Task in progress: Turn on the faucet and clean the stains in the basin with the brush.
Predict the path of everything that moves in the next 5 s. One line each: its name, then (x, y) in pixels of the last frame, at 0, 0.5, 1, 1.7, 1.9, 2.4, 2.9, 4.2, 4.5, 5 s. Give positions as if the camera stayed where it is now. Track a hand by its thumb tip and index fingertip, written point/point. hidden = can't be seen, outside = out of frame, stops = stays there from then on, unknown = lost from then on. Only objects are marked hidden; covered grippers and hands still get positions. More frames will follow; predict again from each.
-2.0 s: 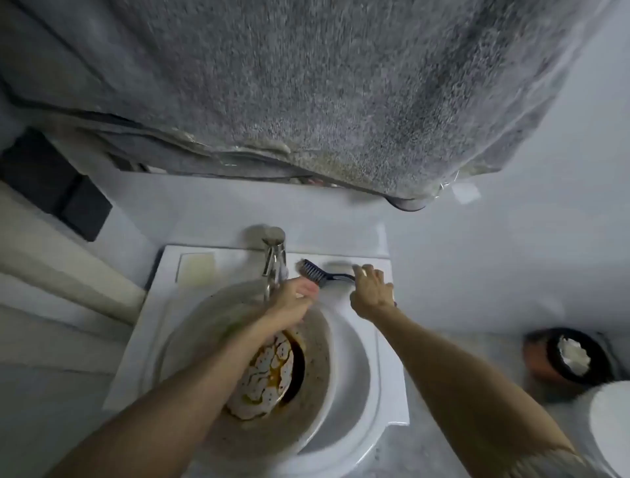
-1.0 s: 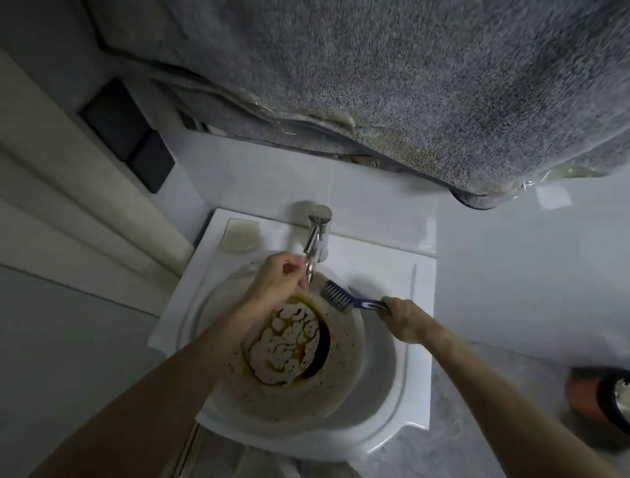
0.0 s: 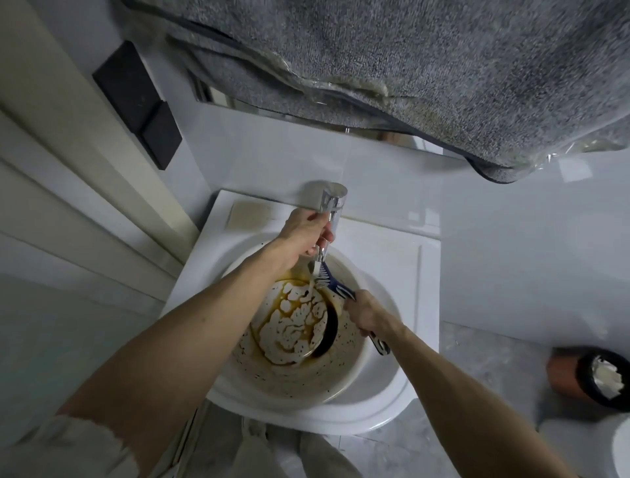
dark blue scrub brush: (349, 299) (339, 304) (330, 334) (333, 311) (338, 313) (346, 319) (333, 330) (335, 342) (337, 334) (334, 324)
round white plastic basin: (293, 323) (293, 323) (283, 319) (274, 319) (274, 319) (272, 317) (268, 319) (273, 325) (281, 326) (281, 328)
left hand: (326, 212)/(330, 229) (223, 295)/(212, 286) (215, 290)/(212, 303) (212, 278)/(206, 290) (212, 278)/(206, 290) (212, 276)/(205, 283) (212, 273)/(205, 276) (217, 276)/(214, 278) (234, 269)/(221, 267) (223, 259)/(216, 270)
right hand: (353, 303)/(347, 313) (342, 305)/(342, 301) (331, 338)/(325, 331) (342, 316)/(335, 309) (345, 316)/(336, 307) (350, 322)/(343, 313) (341, 329)/(330, 320) (335, 339)/(323, 337) (335, 332)/(324, 329) (334, 322)/(327, 324)

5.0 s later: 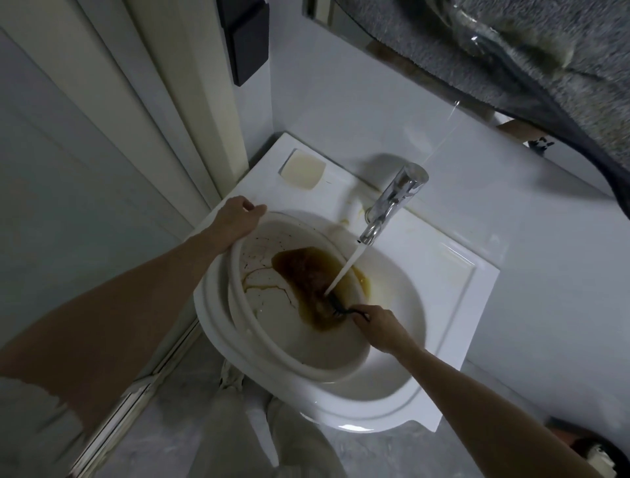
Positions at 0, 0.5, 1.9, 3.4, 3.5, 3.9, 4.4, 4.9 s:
dark blue scrub brush: (354, 312) (352, 337) (349, 318) (350, 345) (344, 350) (339, 353) (350, 314) (336, 329)
left hand: (266, 205)/(255, 213) (254, 265)/(235, 241) (255, 242)/(269, 225) (244, 211)/(267, 230) (255, 222)/(270, 234) (270, 276)/(261, 235) (256, 254)/(269, 233) (256, 250)/(270, 231)
right hand: (356, 311)/(346, 310) (353, 331)/(343, 336) (350, 315)/(338, 312) (351, 338)/(340, 342) (343, 347)/(335, 353) (339, 347)/(331, 352) (347, 311)/(333, 304) (328, 324)/(318, 324)

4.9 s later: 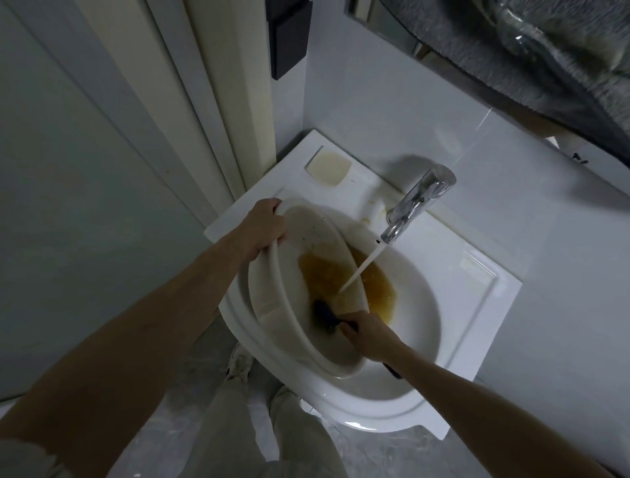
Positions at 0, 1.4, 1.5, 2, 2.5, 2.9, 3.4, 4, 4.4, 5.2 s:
dark blue scrub brush: (348, 326) (361, 325) (360, 335) (347, 343) (369, 314) (369, 304) (367, 310) (336, 338) (311, 285) (346, 347)
left hand: (278, 238)/(292, 222) (285, 228)/(295, 216) (289, 233)/(292, 227) (297, 246)/(296, 218) (289, 236)/(293, 217) (286, 237)/(292, 219) (285, 237)/(295, 220) (263, 264)/(280, 241) (267, 261)/(284, 235) (262, 264)/(279, 239)
right hand: (341, 320)/(330, 319) (362, 320)/(354, 323) (360, 329)/(351, 334) (348, 339)/(337, 340) (371, 312)/(351, 302) (370, 298)/(351, 292) (367, 309)/(356, 306) (330, 336)/(320, 336) (303, 274)/(292, 275) (343, 348)/(330, 350)

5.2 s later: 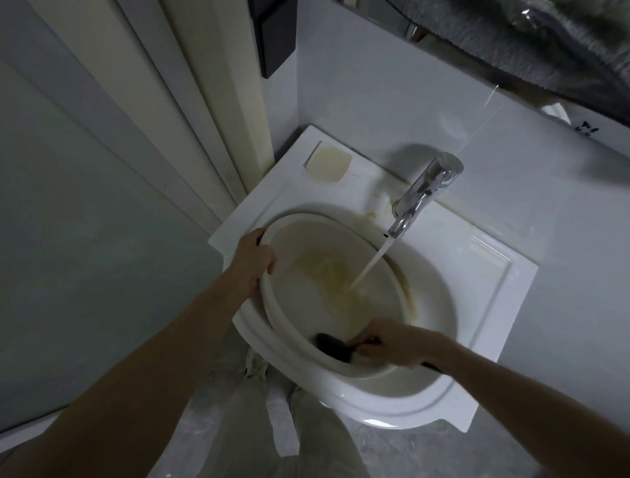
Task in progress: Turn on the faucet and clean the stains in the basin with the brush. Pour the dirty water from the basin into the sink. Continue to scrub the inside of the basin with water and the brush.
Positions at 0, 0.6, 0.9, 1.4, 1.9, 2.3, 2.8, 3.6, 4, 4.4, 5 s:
dark blue scrub brush: (361, 347) (367, 344) (344, 286) (374, 348) (400, 329) (398, 327) (400, 313) (354, 278) (365, 273) (389, 302) (348, 181)
round white plastic basin: (331, 294) (334, 294) (335, 297) (330, 294) (322, 276) (304, 258) (304, 269) (295, 250) (293, 252) (283, 252) (252, 247)
left hand: (269, 270)/(284, 242) (273, 270)/(287, 245) (280, 266)/(293, 243) (302, 256)/(310, 228) (342, 261)/(362, 187) (334, 281)/(375, 202) (268, 264)/(275, 184) (259, 259)/(262, 182) (260, 262)/(262, 183) (257, 263)/(250, 174) (216, 238)/(202, 156)
right hand: (358, 348)/(344, 350) (366, 346)/(355, 350) (336, 280)/(329, 282) (370, 344)/(356, 336) (394, 321)/(380, 315) (393, 317)/(380, 310) (398, 309)/(387, 299) (356, 289)/(357, 280) (370, 281)/(364, 277) (395, 305)/(387, 300) (345, 174)/(342, 169)

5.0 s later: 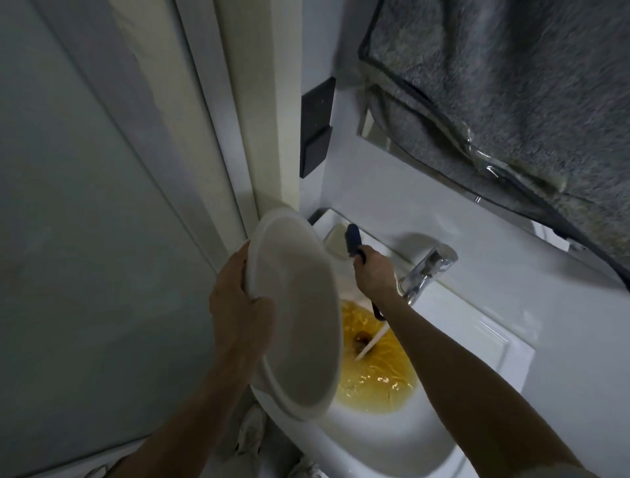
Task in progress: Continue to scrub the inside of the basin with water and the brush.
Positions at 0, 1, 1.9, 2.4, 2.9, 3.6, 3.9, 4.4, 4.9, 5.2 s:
dark blue scrub brush: (362, 260) (369, 249) (352, 399) (362, 351) (358, 371) (367, 407) (376, 409) (380, 393) (383, 397) (378, 406)
round white plastic basin: (292, 313) (286, 302) (316, 355) (313, 355) (310, 354) (336, 363) (348, 363) stops
left hand: (267, 304)/(263, 241) (259, 290)/(264, 235) (285, 316)/(304, 273) (270, 321)/(290, 279) (263, 324)/(284, 284) (299, 328)/(309, 312) (309, 330)/(321, 315) (306, 330)/(323, 311) (300, 330)/(317, 316) (303, 327)/(318, 309)
right hand: (360, 254)/(357, 250) (367, 243)/(359, 237) (351, 400)/(337, 394) (367, 368)/(354, 344) (358, 379)/(349, 367) (365, 403)/(352, 398) (377, 407)/(363, 398) (384, 392)/(370, 386) (382, 394)/(375, 397) (380, 404)/(366, 400)

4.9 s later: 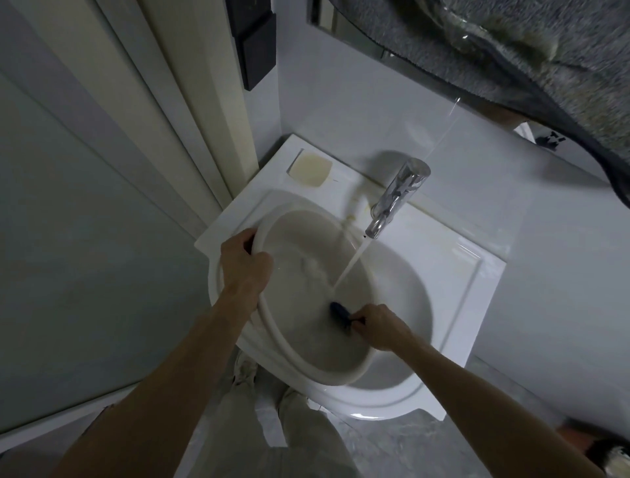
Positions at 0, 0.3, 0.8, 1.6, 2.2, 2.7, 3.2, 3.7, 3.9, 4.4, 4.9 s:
dark blue scrub brush: (356, 321) (352, 330) (357, 303) (357, 312) (361, 314) (362, 308) (359, 339) (340, 342) (373, 314) (345, 314) (370, 282)
round white plastic basin: (312, 294) (310, 291) (310, 289) (313, 289) (311, 289) (312, 291) (304, 286) (303, 283) (312, 287) (308, 284) (308, 283)
left hand: (259, 264)/(277, 247) (262, 261)/(277, 240) (263, 257)/(278, 239) (268, 258)/(285, 239) (266, 257)/(281, 236) (274, 251)/(282, 234) (304, 322)/(261, 260) (269, 312)/(252, 244) (274, 298)/(272, 236) (273, 276)/(280, 224) (273, 275)/(285, 225)
right hand: (355, 318)/(349, 322) (353, 328)/(340, 325) (361, 307)/(352, 294) (361, 312)/(340, 297) (360, 314)/(348, 305) (356, 308)/(349, 306) (352, 326)/(342, 323) (336, 338)/(328, 331) (361, 313)/(350, 294) (347, 314)/(331, 305) (355, 278)/(343, 269)

